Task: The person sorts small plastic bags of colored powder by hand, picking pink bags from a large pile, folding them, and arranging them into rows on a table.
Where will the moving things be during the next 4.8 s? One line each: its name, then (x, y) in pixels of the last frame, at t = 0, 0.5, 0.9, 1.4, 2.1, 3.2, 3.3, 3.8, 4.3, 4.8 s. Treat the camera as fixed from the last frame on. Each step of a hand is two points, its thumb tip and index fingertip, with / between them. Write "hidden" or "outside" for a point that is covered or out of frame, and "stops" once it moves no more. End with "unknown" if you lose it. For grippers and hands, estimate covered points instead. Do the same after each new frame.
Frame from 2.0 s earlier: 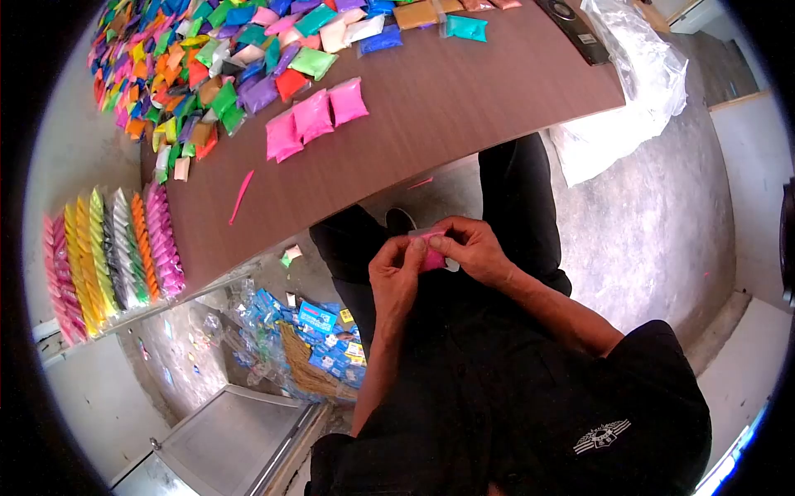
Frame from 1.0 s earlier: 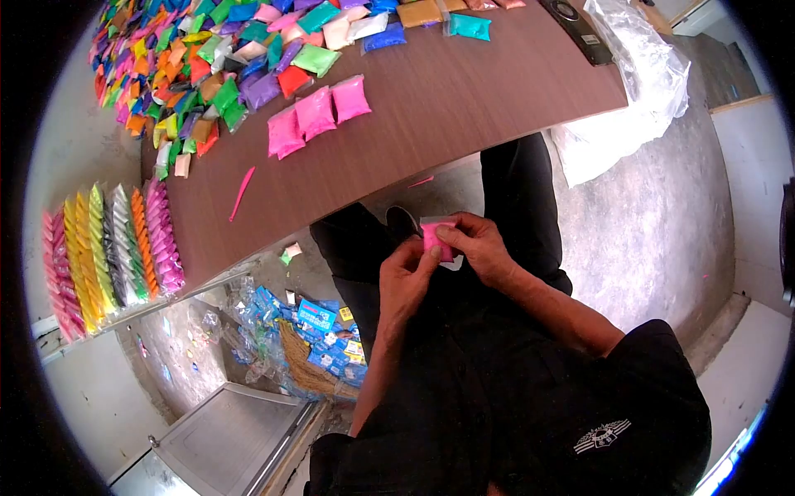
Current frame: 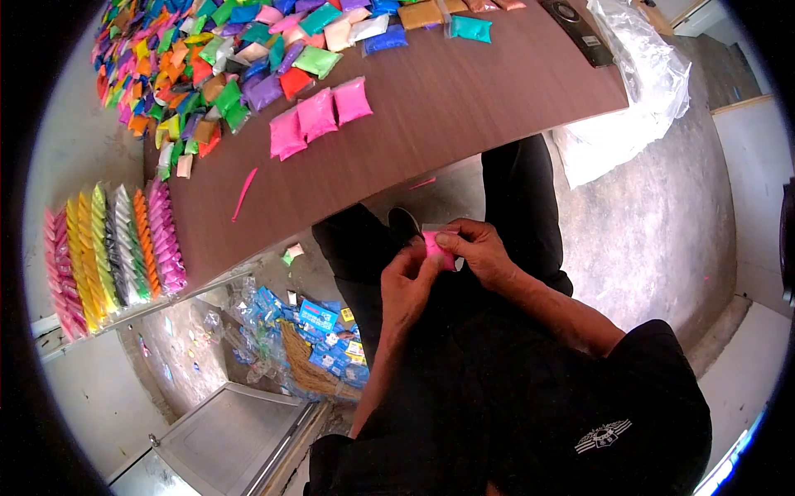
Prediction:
pink powder bag: (437, 248) (435, 250) (431, 250) (431, 252) (434, 249) (431, 254) (426, 255) (429, 251) (418, 260) (420, 251)
left hand: (439, 254)/(439, 253) (434, 254)/(433, 249) (435, 256)/(433, 253) (432, 255)/(432, 258) (436, 254)/(435, 253) (439, 260)/(437, 253) (436, 260)/(435, 259) (436, 266)/(437, 266) (423, 272)/(422, 270) (419, 264)/(420, 261)

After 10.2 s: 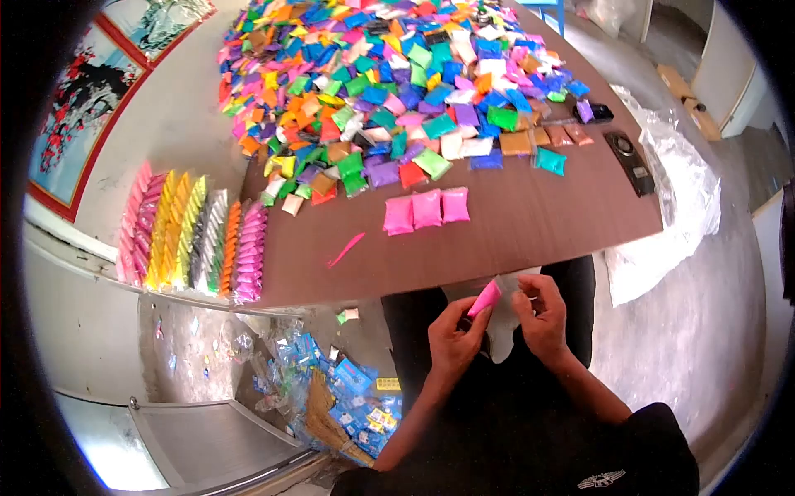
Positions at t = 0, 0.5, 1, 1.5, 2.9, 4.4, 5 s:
pink powder bag: (488, 296) (509, 254) (516, 234) (518, 234) (525, 224) (533, 234) (529, 231)
thin pink plastic tool: (347, 249) (347, 249) (347, 249) (343, 239) (517, 218) (529, 228) hidden
left hand: (488, 310)/(481, 299) (504, 290)/(497, 269) (350, 257)/(343, 253) (338, 245)/(333, 246) (513, 216)/(501, 223) (525, 224)/(515, 228) (520, 239)/(508, 244)
right hand: (517, 297)/(522, 280) (515, 246)/(515, 232) (524, 228)/(526, 212) (517, 246)/(520, 233) (523, 239)/(527, 232) (533, 251)/(538, 243) (533, 248)/(536, 242)

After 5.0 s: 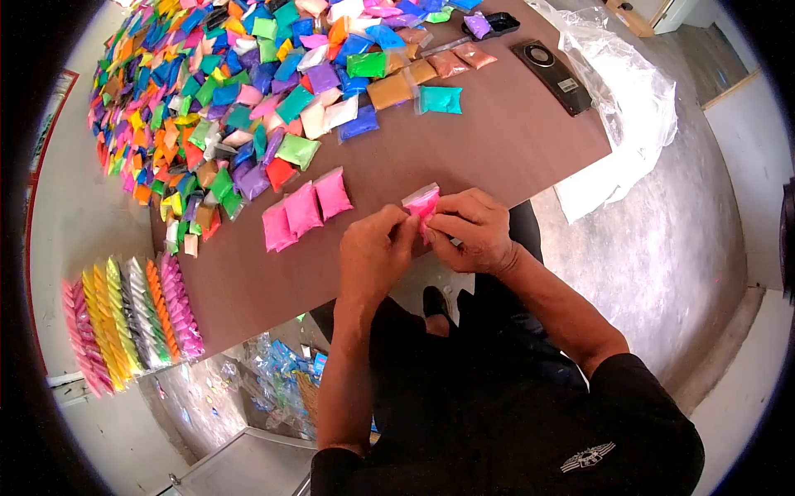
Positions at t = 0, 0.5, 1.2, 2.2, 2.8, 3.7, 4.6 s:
pink powder bag: (424, 208) (423, 211) (422, 210) (421, 209) (420, 207) (412, 206) (328, 194)
thin pink plastic tool: hidden hidden (405, 217) (413, 233) (397, 229) (230, 281) (228, 281)
left hand: (415, 219)/(403, 228) (404, 219)/(395, 229) (401, 228)/(395, 238) (416, 240)/(410, 249) (400, 240)/(394, 250) (231, 287)/(237, 293) (232, 288)/(238, 293)
right hand: (435, 227)/(436, 222) (437, 227)/(436, 221) (438, 224)/(436, 214) (438, 205)/(434, 199) (432, 201)/(432, 200) (412, 233)/(407, 207) (322, 221)/(310, 200)

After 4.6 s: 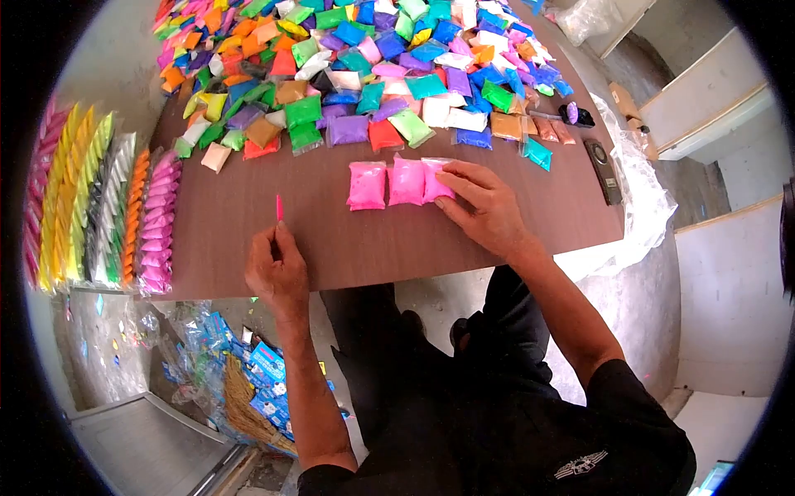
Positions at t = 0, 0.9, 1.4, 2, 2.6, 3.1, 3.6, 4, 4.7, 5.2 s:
thin pink plastic tool: (280, 215) (279, 216) (277, 217) (292, 212) (302, 214) (298, 213) (298, 212) (296, 214) (302, 215) (297, 233)
left hand: (281, 225)/(282, 234) (280, 227)/(279, 235) (280, 228)/(279, 236) (288, 229)/(285, 234) (300, 221)/(294, 223) (299, 221)/(293, 223) (297, 221)/(291, 223) (295, 221)/(290, 223) (304, 215)/(301, 219) (310, 153)/(302, 153)
right hand: (443, 200)/(444, 175) (430, 204)/(435, 171) (411, 203)/(412, 182) (494, 233)/(495, 224) (503, 223)/(505, 219) (502, 224)/(505, 218) (503, 224)/(504, 219) (503, 224)/(505, 220) (459, 117)/(469, 130) (459, 117)/(472, 133)

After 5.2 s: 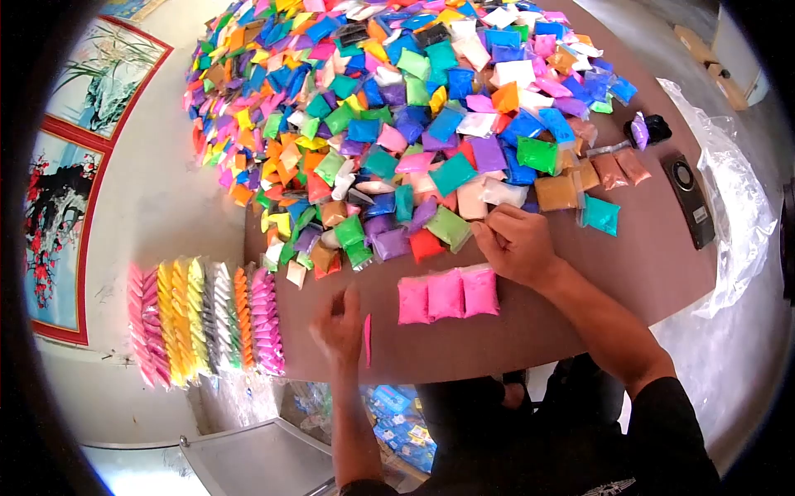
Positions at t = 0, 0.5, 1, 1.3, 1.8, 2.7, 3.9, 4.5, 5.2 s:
pink powder bag: (416, 162) (419, 161) (382, 190) (386, 204) (396, 225) (383, 328) (476, 397) (489, 401) (497, 407)
left hand: (353, 289)/(348, 289) (415, 167)/(410, 149) (370, 186)/(382, 195) (371, 202)/(384, 213) (386, 220)/(392, 233) (365, 331)/(375, 341) (457, 402)/(463, 413) (479, 397)/(479, 411) (493, 406)/(491, 416)
right hand: (479, 224)/(500, 237) (480, 225)/(497, 233) (479, 223)/(497, 232) (478, 222)/(496, 232) (477, 222)/(495, 231) (474, 228)/(493, 233) (484, 400)/(480, 397) (496, 399)/(493, 409) (503, 400)/(497, 403)

